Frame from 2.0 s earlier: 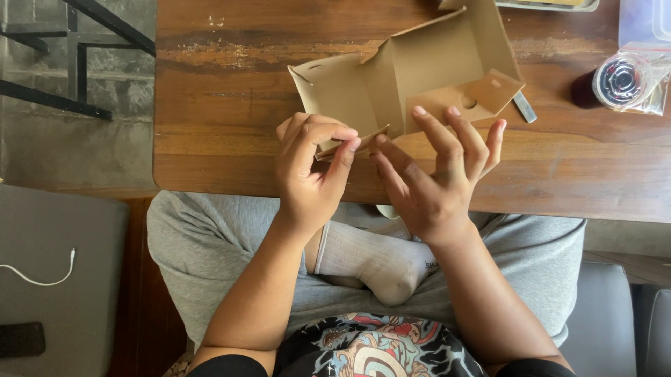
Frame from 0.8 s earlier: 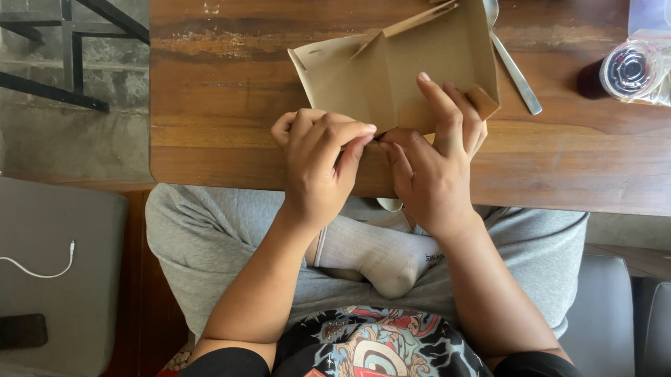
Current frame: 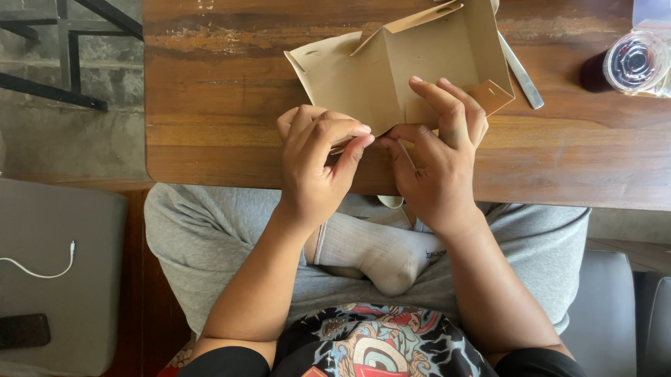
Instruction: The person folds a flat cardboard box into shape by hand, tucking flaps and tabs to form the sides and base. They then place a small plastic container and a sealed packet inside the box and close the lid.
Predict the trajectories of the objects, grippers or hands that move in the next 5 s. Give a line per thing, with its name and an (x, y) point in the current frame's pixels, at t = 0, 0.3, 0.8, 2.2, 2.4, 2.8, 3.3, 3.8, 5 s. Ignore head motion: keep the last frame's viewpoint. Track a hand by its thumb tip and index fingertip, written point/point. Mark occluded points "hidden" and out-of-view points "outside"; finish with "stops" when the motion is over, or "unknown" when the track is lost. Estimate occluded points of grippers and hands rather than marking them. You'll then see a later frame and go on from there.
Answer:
brown cardboard clamshell box: (401, 73) (403, 71) (398, 71) (395, 75) (389, 74) (391, 75) (425, 184) (384, 187) (324, 130)
left hand: (367, 132)/(363, 132) (377, 145)/(376, 119) (352, 125)/(352, 131) (380, 133)/(357, 138) (371, 129)/(357, 145) (350, 134)/(367, 137) (370, 158)/(369, 174) (332, 157)/(375, 136) (393, 164)/(399, 161)
right hand: (387, 130)/(394, 138) (390, 129)/(393, 135) (407, 129)/(393, 136) (386, 134)/(383, 139) (403, 139)/(392, 143) (497, 155)/(505, 153) (521, 110)/(458, 82) (429, 152)/(452, 70) (410, 155)/(420, 157)

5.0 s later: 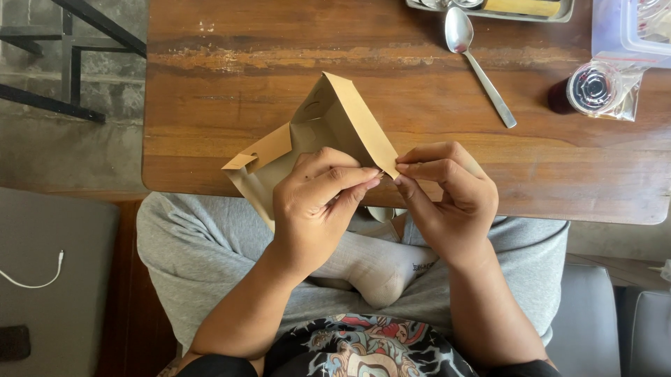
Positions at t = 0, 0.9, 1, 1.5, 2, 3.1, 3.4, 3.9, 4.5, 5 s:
brown cardboard clamshell box: (312, 145) (310, 151) (309, 150) (309, 153) (290, 143) (310, 144) (323, 178) (330, 178) (337, 174) (335, 173)
left hand: (375, 176)/(380, 174) (368, 171)/(375, 171) (370, 172)/(374, 173) (370, 164)/(380, 165) (322, 167)/(309, 182) (336, 167)/(326, 173) (328, 161)/(319, 168) (350, 178)/(337, 177) (365, 185)/(351, 182) (365, 186)/(349, 183)
right hand: (392, 169)/(402, 171) (393, 165)/(372, 172) (394, 170)/(376, 180) (389, 166)/(381, 175) (374, 189)/(368, 188) (349, 196)/(367, 171) (373, 198)/(377, 172) (379, 196)/(388, 192) (381, 180)/(392, 191) (393, 176)/(399, 177)

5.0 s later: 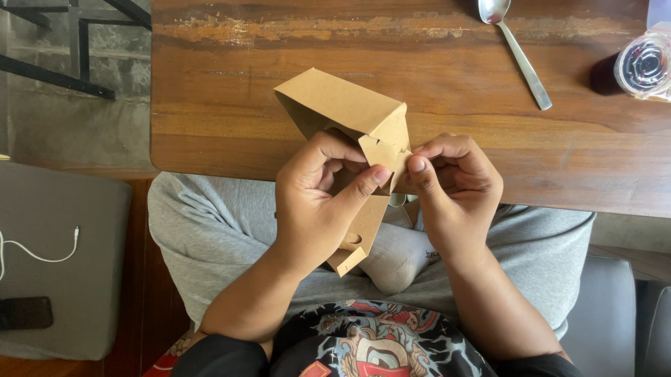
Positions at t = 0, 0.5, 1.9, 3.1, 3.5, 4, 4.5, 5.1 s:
brown cardboard clamshell box: (351, 155) (354, 156) (404, 127) (416, 71) (374, 100) (362, 113) (358, 123) (355, 125)
left hand: (384, 170)/(366, 167) (392, 177)/(377, 174) (340, 161)/(344, 191) (357, 137)/(377, 129) (393, 173)/(390, 159) (389, 163)/(384, 168) (403, 166)/(400, 171) (412, 172)/(400, 176)
right hand: (413, 160)/(420, 161) (413, 164)/(420, 165) (441, 136)/(483, 93) (473, 125)/(519, 89) (446, 160)/(464, 156) (433, 173)/(435, 170) (423, 172)/(431, 168) (418, 171)/(429, 165)

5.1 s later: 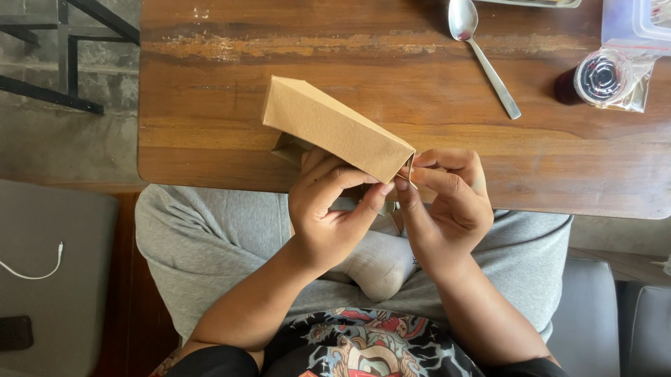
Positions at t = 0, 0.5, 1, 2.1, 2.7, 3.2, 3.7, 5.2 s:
brown cardboard clamshell box: (335, 136) (330, 140) (328, 152) (351, 109) (339, 125) (345, 134) (309, 147) (378, 119)
left hand: (390, 179)/(379, 183) (384, 175)/(375, 179) (387, 184)/(383, 184) (383, 183)/(372, 183) (374, 189)/(367, 200) (380, 260)/(373, 170) (384, 208)/(370, 153) (363, 189)/(379, 206)
right hand: (397, 178)/(407, 172) (398, 179)/(406, 177) (400, 177)/(401, 181) (376, 179)/(390, 178) (445, 147)/(439, 112) (432, 151)/(442, 128) (398, 193)/(399, 182) (405, 163)/(431, 144)

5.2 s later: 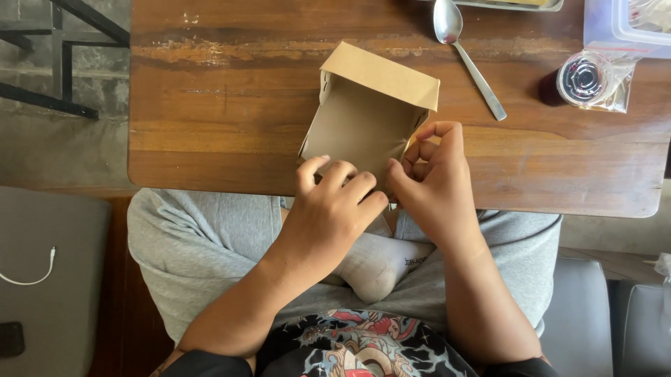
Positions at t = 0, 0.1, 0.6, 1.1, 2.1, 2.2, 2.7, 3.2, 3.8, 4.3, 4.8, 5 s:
brown cardboard clamshell box: (367, 120) (362, 118) (336, 100) (328, 91) (341, 99) (342, 99) (345, 96) (340, 93) (379, 98) (388, 102) (389, 101) (385, 106)
left hand: (352, 189)/(368, 206) (354, 185)/(363, 199) (355, 166)/(347, 179) (354, 166)/(346, 173) (362, 170)/(358, 179) (363, 170)/(359, 179) (368, 167)/(364, 175) (374, 167)/(372, 173) (370, 171)/(368, 177) (360, 171)/(361, 176) (348, 166)/(352, 182) (326, 154)/(346, 175)
right hand: (394, 163)/(419, 145) (406, 161)/(428, 143) (395, 159)/(420, 136) (376, 174)/(379, 169) (376, 175)/(383, 180) (376, 174)/(383, 179) (369, 172)/(379, 179) (379, 166)/(385, 177) (387, 173)/(377, 168) (386, 171)/(379, 171) (417, 168)/(410, 163) (439, 151)/(438, 133)

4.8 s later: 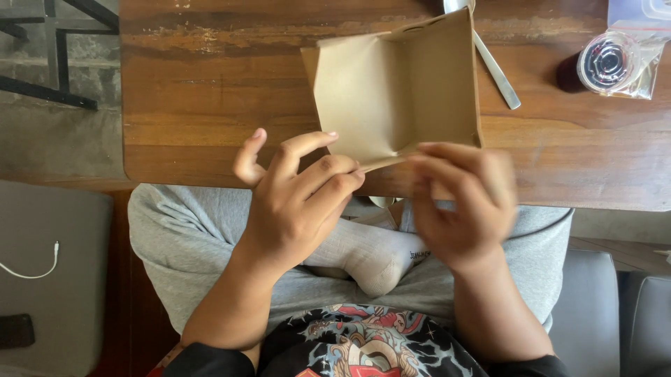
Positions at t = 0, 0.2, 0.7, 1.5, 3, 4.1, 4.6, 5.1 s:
brown cardboard clamshell box: (393, 92) (389, 98) (379, 111) (324, 104) (392, 74) stops
small lidded plastic cup of dark sauce: (600, 66) (600, 66) (600, 66) (600, 66) (600, 66) (548, 78) (367, 118) (366, 119)
left hand: (350, 163)/(354, 180) (326, 151)/(348, 174) (286, 122)/(308, 119) (286, 125)/(287, 135) (372, 182)/(293, 65) (362, 164)/(340, 103) (367, 165)/(335, 71) (363, 160)/(351, 111)
right hand: (423, 164)/(416, 159) (448, 146)/(446, 126) (421, 156)/(422, 164) (368, 200)/(355, 197) (392, 182)/(381, 164) (526, 94)/(569, 92) (355, 145)/(377, 137) (364, 154)/(374, 132)

